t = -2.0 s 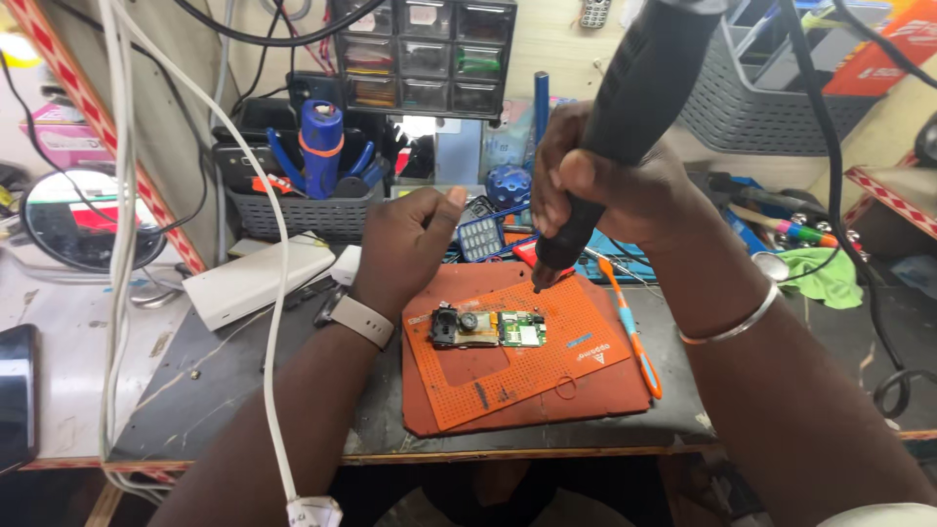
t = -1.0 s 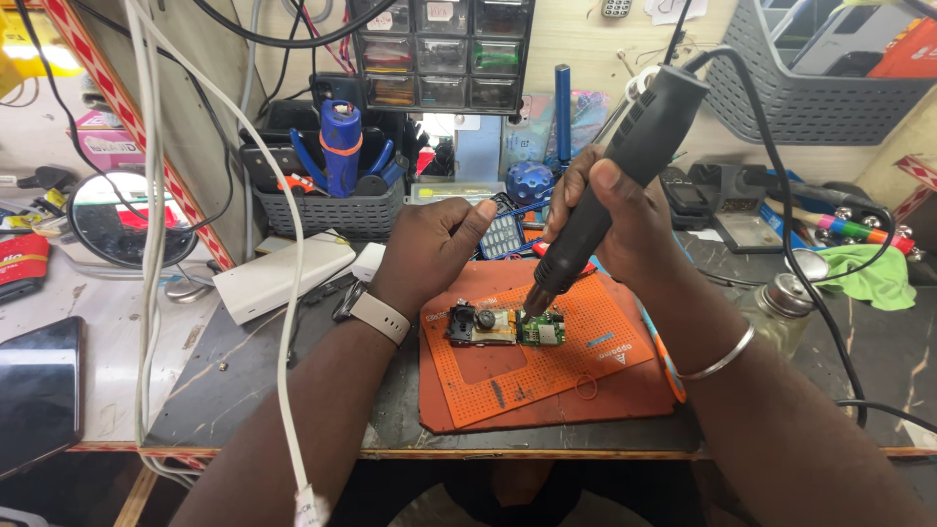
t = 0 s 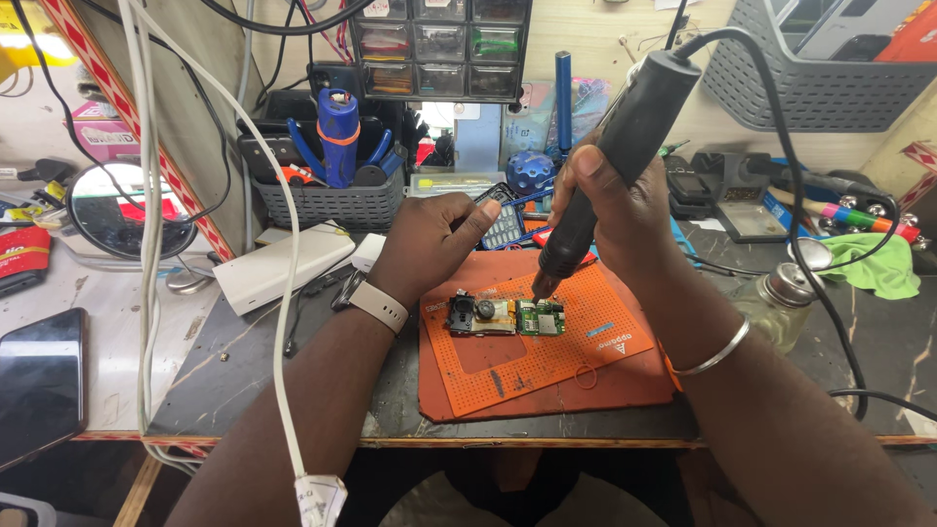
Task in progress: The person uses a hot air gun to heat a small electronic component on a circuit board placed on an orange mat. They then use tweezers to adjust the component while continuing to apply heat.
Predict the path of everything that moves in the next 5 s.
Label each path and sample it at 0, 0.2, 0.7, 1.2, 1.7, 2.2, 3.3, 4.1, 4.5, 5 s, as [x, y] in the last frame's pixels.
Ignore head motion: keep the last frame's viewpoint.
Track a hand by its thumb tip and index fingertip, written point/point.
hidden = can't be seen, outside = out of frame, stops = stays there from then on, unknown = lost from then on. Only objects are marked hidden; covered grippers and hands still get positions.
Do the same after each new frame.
black hot air gun: [615, 165] [607, 169] [620, 165] [629, 160] [706, 189] [690, 190] [680, 189] [671, 191] [643, 157] [631, 155]
right hand: [594, 157]/[581, 169] [601, 160]/[571, 180] [605, 151]/[586, 169] [614, 143]/[593, 168] [746, 133]/[671, 177] [730, 150]/[670, 177] [703, 168]/[662, 183] [696, 167]/[654, 176] [635, 224]/[625, 189] [646, 230]/[604, 193]

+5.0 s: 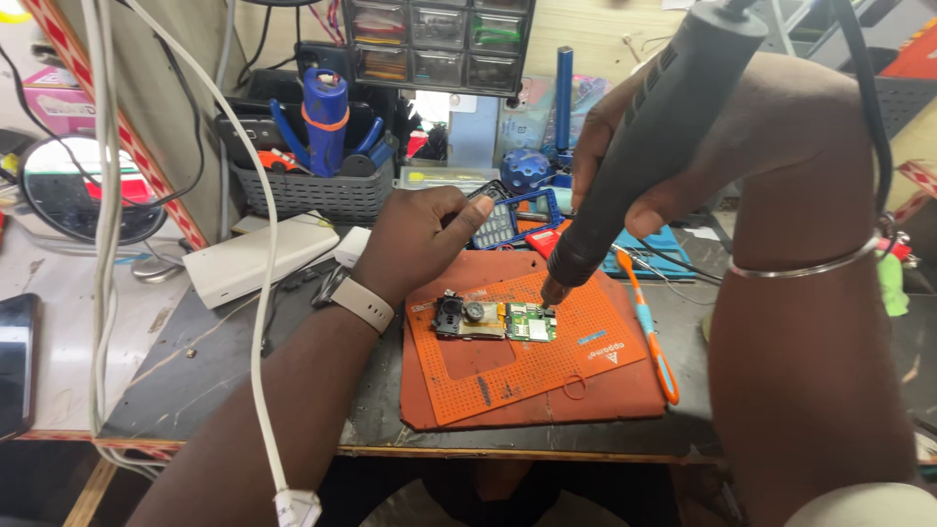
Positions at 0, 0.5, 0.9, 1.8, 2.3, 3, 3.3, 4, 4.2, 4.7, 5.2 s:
black hot air gun: [644, 154] [635, 163] [652, 159] [668, 147] [645, 156] [509, 161] [454, 147] [519, 119] [493, 144] [494, 176] [484, 179]
left hand: [489, 204]/[463, 233] [488, 206]/[463, 233] [491, 207]/[462, 239] [492, 208]/[463, 238] [589, 250]/[556, 169] [549, 168]/[540, 184] [500, 169]/[491, 170] [514, 69]/[523, 101] [486, 67]/[510, 95] [465, 92]/[513, 127] [463, 104]/[503, 131]
right hand: [655, 234]/[613, 193] [661, 223]/[620, 186] [675, 212]/[628, 174] [698, 180]/[666, 127] [656, 117]/[668, 46] [592, 181]/[602, 168] [568, 201]/[583, 192] [581, 188]/[591, 193] [588, 194]/[603, 193] [581, 196]/[596, 202] [588, 195]/[603, 194]

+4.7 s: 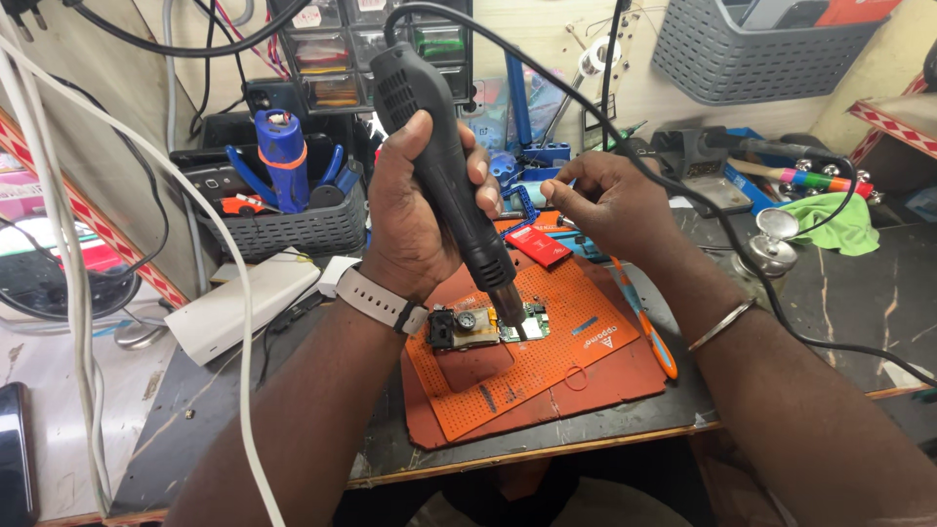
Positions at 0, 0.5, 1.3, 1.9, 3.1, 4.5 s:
black hot air gun: [454, 190] [446, 194] [438, 201] [449, 188] [452, 203] [448, 199]
left hand: [410, 116]/[464, 140] [412, 128]/[456, 146] [397, 150]/[447, 153] [438, 136]/[446, 150] [469, 159]/[455, 164] [459, 154]/[445, 152]
right hand: [545, 192]/[561, 195] [551, 191]/[566, 187] [544, 205]/[563, 204] [562, 211]/[573, 211] stops

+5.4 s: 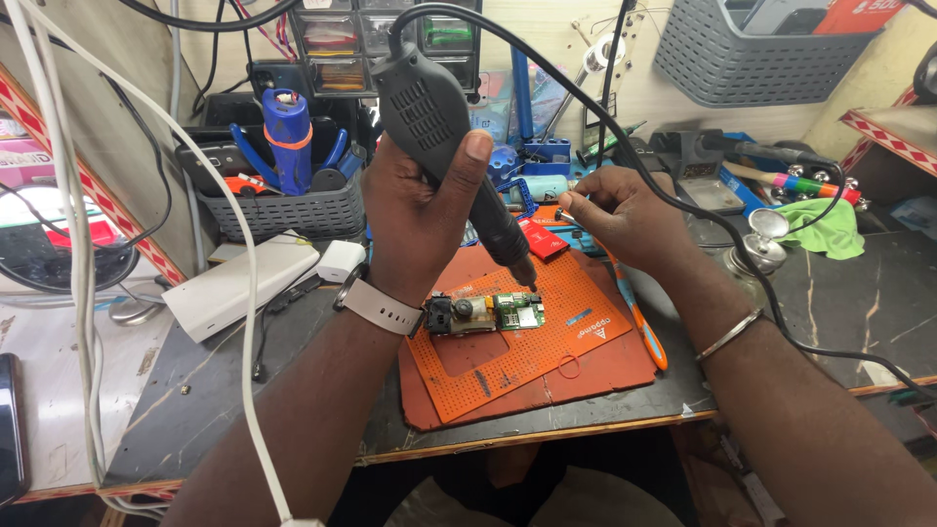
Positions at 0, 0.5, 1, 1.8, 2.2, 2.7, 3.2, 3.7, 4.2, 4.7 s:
black hot air gun: [463, 173] [467, 181] [471, 180] [448, 172] [449, 171] [448, 178] [450, 174] [429, 171] [443, 173] [444, 174]
left hand: [477, 142]/[463, 145] [474, 142]/[467, 149] [487, 148]/[472, 148] [465, 136]/[450, 128] [466, 138]/[446, 125] [463, 133]/[454, 136] [463, 135]/[451, 135] [456, 128]/[439, 127] [468, 133]/[452, 127] [471, 137]/[454, 126]

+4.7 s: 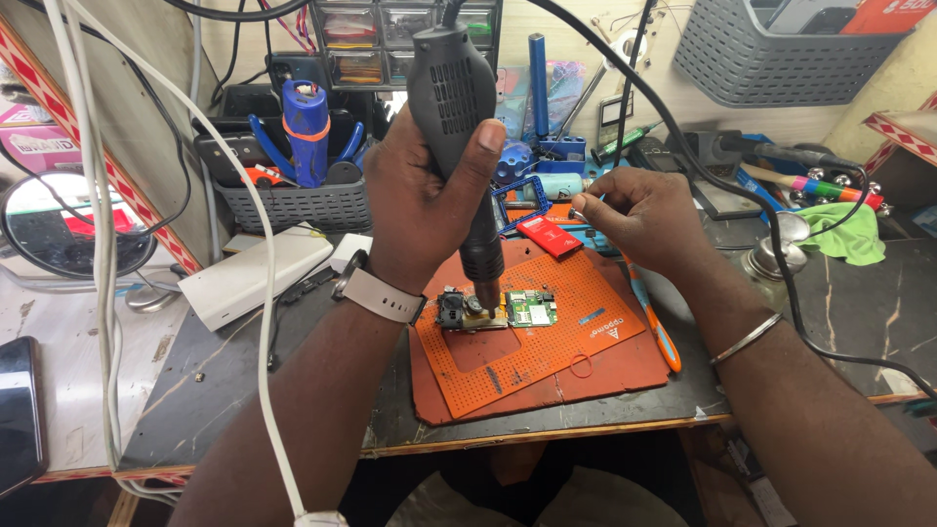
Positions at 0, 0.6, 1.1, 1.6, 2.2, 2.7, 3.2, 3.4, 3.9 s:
black hot air gun: [466, 167] [480, 164] [465, 162] [471, 165] [462, 157] [486, 167] [498, 173] stops
left hand: [495, 129]/[477, 118] [507, 147]/[486, 128] [491, 128]/[476, 120] [500, 134]/[484, 114] [494, 136]/[469, 111] [520, 153]/[490, 128] [530, 160]/[507, 112] [532, 161]/[509, 114] [521, 152]/[508, 147]

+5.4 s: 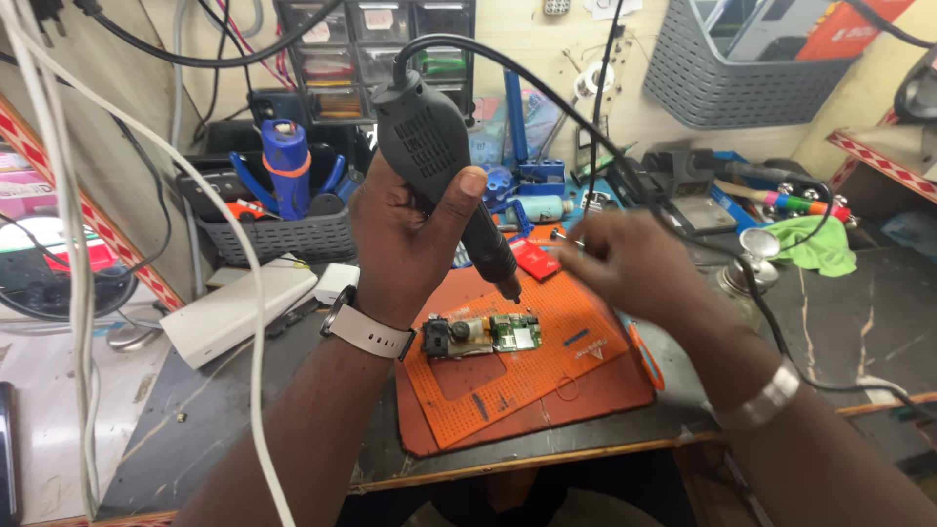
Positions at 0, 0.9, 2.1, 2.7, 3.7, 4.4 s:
black hot air gun: [452, 193] [465, 187] [467, 200] [462, 188] [466, 196] [471, 198]
left hand: [478, 172]/[454, 151] [470, 166]/[452, 167] [488, 178]/[465, 166] [489, 174]/[463, 150] [496, 171]/[470, 154] [491, 169]/[476, 164]
right hand: [561, 261]/[570, 255] outside [633, 373]/[641, 364] stops

